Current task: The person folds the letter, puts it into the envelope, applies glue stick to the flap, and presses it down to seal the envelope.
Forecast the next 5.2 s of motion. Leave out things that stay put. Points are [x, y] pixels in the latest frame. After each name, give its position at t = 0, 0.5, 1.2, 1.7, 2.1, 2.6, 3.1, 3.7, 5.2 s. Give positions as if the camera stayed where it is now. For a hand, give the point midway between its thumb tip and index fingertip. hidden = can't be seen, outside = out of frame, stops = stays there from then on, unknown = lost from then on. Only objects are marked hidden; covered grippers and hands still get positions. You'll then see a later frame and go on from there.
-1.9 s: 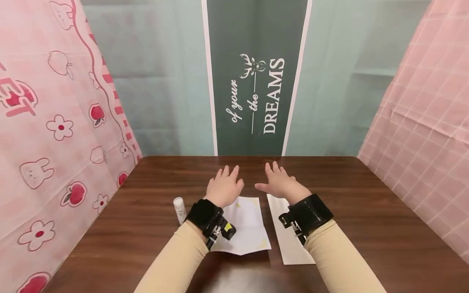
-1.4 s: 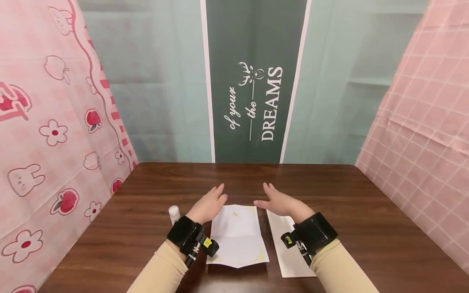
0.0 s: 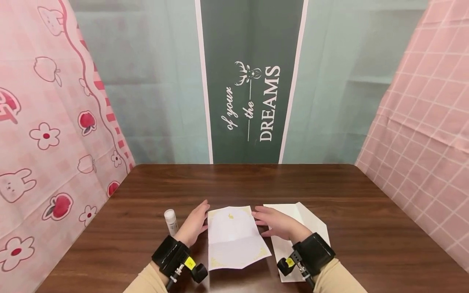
white letter paper: [235, 238] [234, 229] [244, 214] [245, 204] [246, 197] [244, 202] [242, 206] [246, 211] [245, 214]
left hand: [211, 205] [214, 202] [229, 224] [231, 227] [233, 212] [227, 198] [223, 200] [228, 205] [223, 202]
right hand: [259, 215] [259, 210] [270, 196] [271, 192] [270, 192] [267, 193] [265, 197] [267, 195] [268, 200]

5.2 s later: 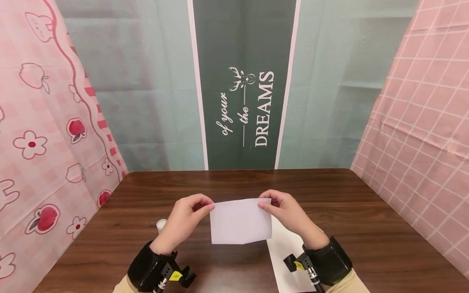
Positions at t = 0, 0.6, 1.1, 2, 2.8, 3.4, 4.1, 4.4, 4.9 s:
white letter paper: [240, 221] [232, 232] [232, 245] stops
left hand: [218, 209] [208, 245] [213, 268] [227, 253] [234, 246] [236, 243] stops
right hand: [264, 207] [261, 239] [260, 262] [246, 252] [239, 246] stops

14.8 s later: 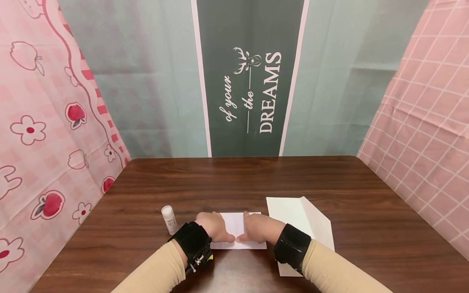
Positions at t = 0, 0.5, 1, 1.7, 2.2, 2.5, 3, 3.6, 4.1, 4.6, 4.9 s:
right hand: [246, 231] [247, 231] [249, 234] [251, 234] stops

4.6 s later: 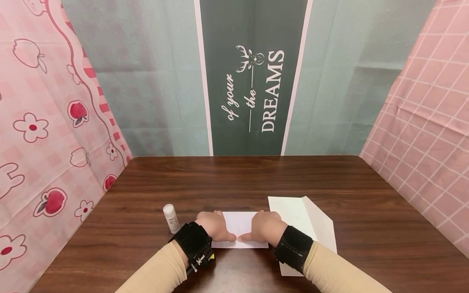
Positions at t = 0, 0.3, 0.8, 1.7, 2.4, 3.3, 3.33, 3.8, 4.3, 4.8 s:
left hand: [230, 231] [230, 231] [230, 232] [225, 211] [228, 212] [236, 208] [236, 209] [234, 214] [231, 211] [231, 211]
right hand: [255, 235] [256, 235] [256, 238] [256, 235] [255, 206] [243, 217] [243, 217] [244, 220] [252, 218] [253, 222]

